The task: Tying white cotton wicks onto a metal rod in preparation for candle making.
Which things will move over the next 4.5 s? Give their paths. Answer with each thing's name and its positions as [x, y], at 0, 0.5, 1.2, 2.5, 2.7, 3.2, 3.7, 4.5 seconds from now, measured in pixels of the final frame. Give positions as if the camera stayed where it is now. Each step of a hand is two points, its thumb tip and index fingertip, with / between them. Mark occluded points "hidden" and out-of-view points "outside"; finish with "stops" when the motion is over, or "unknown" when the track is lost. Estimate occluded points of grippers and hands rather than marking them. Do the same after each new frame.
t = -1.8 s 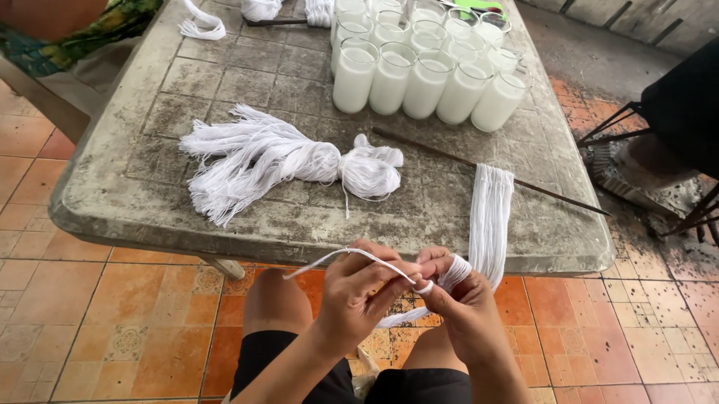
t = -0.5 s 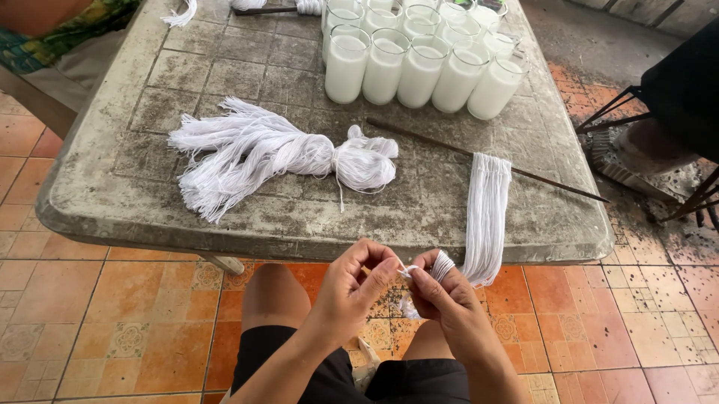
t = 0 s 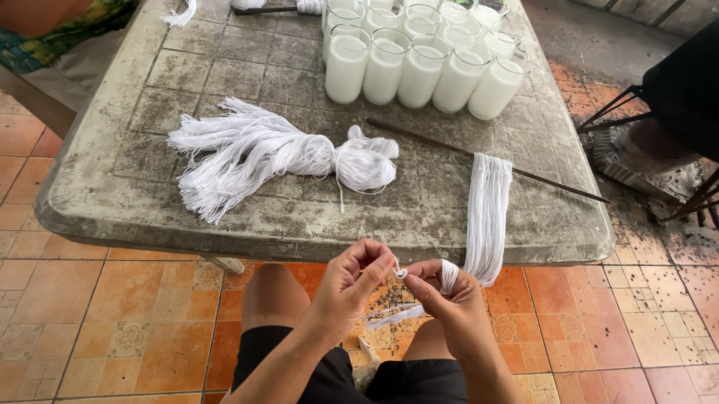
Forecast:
small bunch of looped white wicks: [448, 277] [454, 279] [452, 270] [431, 265] [420, 277] [406, 263] [406, 275] [398, 285]
left hand: [390, 258]/[390, 269] [384, 257]/[386, 268] [394, 285]/[392, 289] [379, 304]/[382, 308] [329, 326]/[325, 333] [410, 259]/[407, 251] [399, 263]/[400, 268] [398, 262]/[398, 267]
right hand: [409, 280]/[407, 281] [411, 274]/[407, 271] [405, 278]/[410, 277] [465, 224]/[448, 210] [507, 214]/[488, 208] [422, 243]/[384, 231] [421, 250]/[389, 231] [417, 260]/[387, 233]

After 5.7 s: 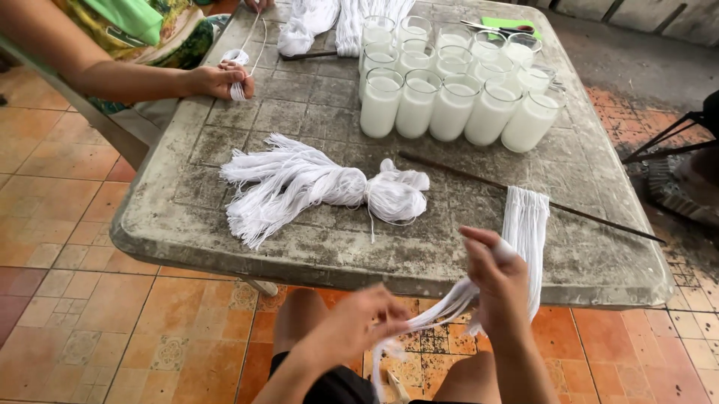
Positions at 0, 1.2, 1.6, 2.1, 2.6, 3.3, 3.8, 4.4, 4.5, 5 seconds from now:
small bunch of looped white wicks: [458, 296] [564, 275] [589, 280] [617, 285] [442, 284] [447, 323] [453, 308] [446, 315] stops
single white cotton wick: hidden [453, 233] [460, 243] [470, 256] [407, 280] [416, 297] [423, 304] stops
left hand: [408, 321]/[405, 317] [408, 231]/[397, 193] [411, 234]/[411, 204] [362, 247]/[364, 270] [411, 267]/[400, 291] [417, 304]/[424, 301] [415, 318]/[417, 318] [413, 303]/[411, 307] [413, 303]/[412, 305] [420, 307]/[419, 297]
right hand: [466, 244]/[459, 234] [527, 271]/[535, 283] [579, 350]/[579, 353] [585, 270]/[586, 280] [407, 288]/[405, 283] [415, 319]/[413, 317] [423, 310]/[419, 308] [416, 319]/[408, 319] [414, 321]/[408, 320] [416, 320]/[405, 310]

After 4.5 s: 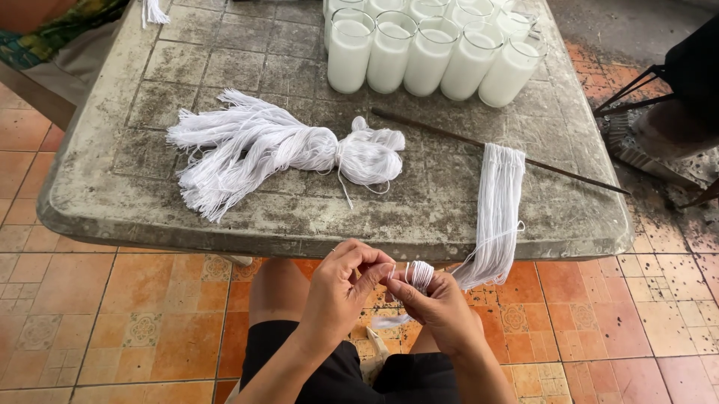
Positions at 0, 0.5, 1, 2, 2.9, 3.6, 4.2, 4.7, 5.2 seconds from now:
small bunch of looped white wicks: [421, 276] [421, 275] [431, 271] [571, 288] [433, 258] [437, 275] [449, 267] [438, 267] [432, 269]
single white cotton wick: [401, 272] [403, 270] [406, 269] [455, 251] [383, 276] [363, 270] [405, 275] [408, 267] [401, 273]
left hand: [390, 267]/[389, 269] [397, 271]/[396, 260] [395, 274]/[402, 251] [320, 256]/[319, 247] [372, 303]/[373, 309] [382, 288]/[393, 283] [404, 288]/[393, 276] [398, 281]/[404, 270] [393, 268]/[388, 274]
right hand: [391, 284]/[385, 282] [394, 283]/[381, 273] [396, 280]/[396, 270] [607, 252]/[601, 253] [386, 273]/[384, 267] [406, 291]/[406, 290] [412, 272]/[413, 267] [414, 271]/[407, 270] [412, 269]/[418, 279]

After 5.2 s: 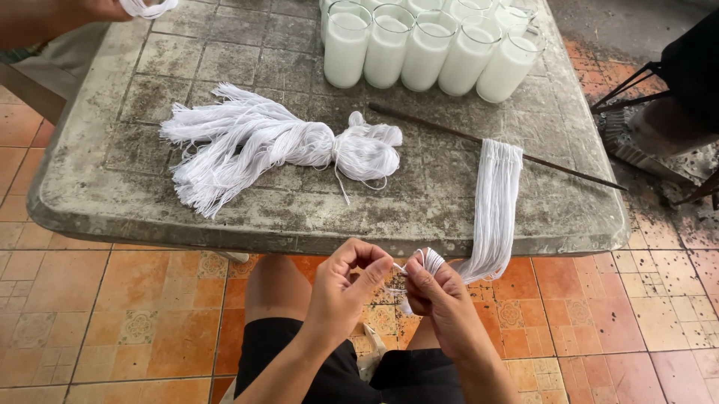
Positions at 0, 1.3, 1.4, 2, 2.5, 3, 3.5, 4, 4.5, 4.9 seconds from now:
small bunch of looped white wicks: [430, 264] [445, 269] [449, 266] [421, 261] [435, 261] [437, 259] [415, 274] [429, 267] [412, 276] [420, 266]
left hand: [392, 263]/[386, 268] [396, 271]/[389, 277] [396, 273]/[389, 278] [396, 275]/[384, 277] [397, 267]/[388, 255] [390, 265]/[375, 258] [391, 260]/[382, 255] [399, 299]/[398, 302] [399, 298]/[388, 250] [345, 326]/[352, 319]
right hand: [411, 264]/[416, 274] [405, 278]/[403, 277] [408, 276]/[408, 276] [412, 271]/[405, 272] [414, 267]/[413, 267] [417, 264]/[414, 268] [410, 275]/[400, 277] [455, 243]/[429, 223] [404, 271]/[374, 260] [418, 221]/[403, 210]

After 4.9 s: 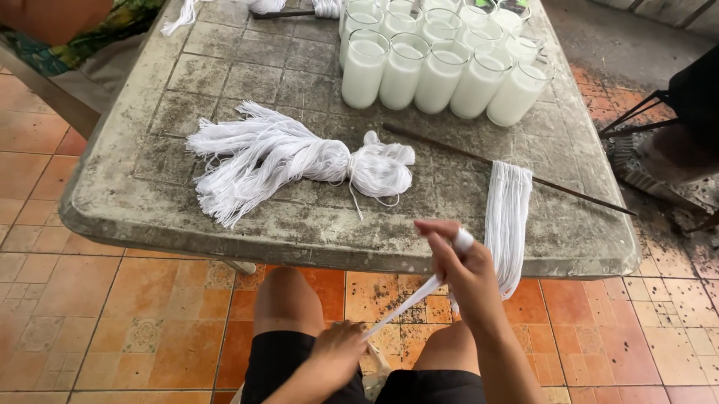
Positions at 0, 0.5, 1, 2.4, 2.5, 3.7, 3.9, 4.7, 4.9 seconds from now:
small bunch of looped white wicks: [431, 285] [436, 194] [572, 298] [441, 266] [434, 272] [441, 287] [434, 291] [431, 292] [469, 273]
single white cotton wick: hidden hidden [452, 254] [395, 264] [389, 265] [400, 278] [396, 282] [391, 283] [419, 285]
left hand: [354, 343]/[361, 335] [387, 210]/[388, 174] [393, 209]/[383, 169] [375, 286]/[384, 292] [389, 297]/[404, 293] [387, 292]/[386, 285] [391, 286]/[385, 287] [375, 277]/[385, 251] [395, 306]/[407, 315]
right hand: [432, 240]/[417, 229] [400, 197]/[403, 197] [533, 311]/[538, 309] [411, 265]/[399, 273] [404, 271]/[396, 278] [400, 290]/[397, 291] [394, 295]/[390, 293] [392, 295]/[390, 292] [453, 265]/[443, 267]

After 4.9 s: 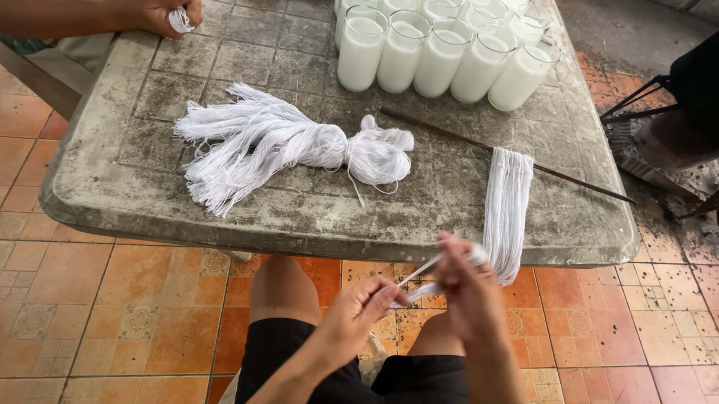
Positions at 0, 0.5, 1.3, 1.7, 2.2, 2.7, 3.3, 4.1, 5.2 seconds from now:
small bunch of looped white wicks: [470, 260] [568, 278] [438, 324] [453, 288] [458, 276] [442, 277] [446, 278] [436, 283] [454, 275]
single white cotton wick: [419, 272] [420, 257] [412, 275] [375, 311] [394, 279] [411, 287] [410, 278] [399, 284] [413, 290]
left hand: [394, 293]/[406, 302] [334, 270]/[333, 271] [389, 334]/[409, 323] [401, 319]/[415, 300] [403, 300]/[390, 305] [399, 288]/[401, 285] [408, 288]/[405, 276] [387, 272]/[388, 280] [389, 295]/[384, 303]
right hand: [453, 252]/[443, 254] [531, 255]/[548, 248] [377, 336]/[370, 328] [424, 310]/[423, 305] [419, 279]/[419, 280] [414, 289]/[415, 288] [418, 281]/[406, 277] [413, 281]/[411, 295] [415, 268]/[417, 265]

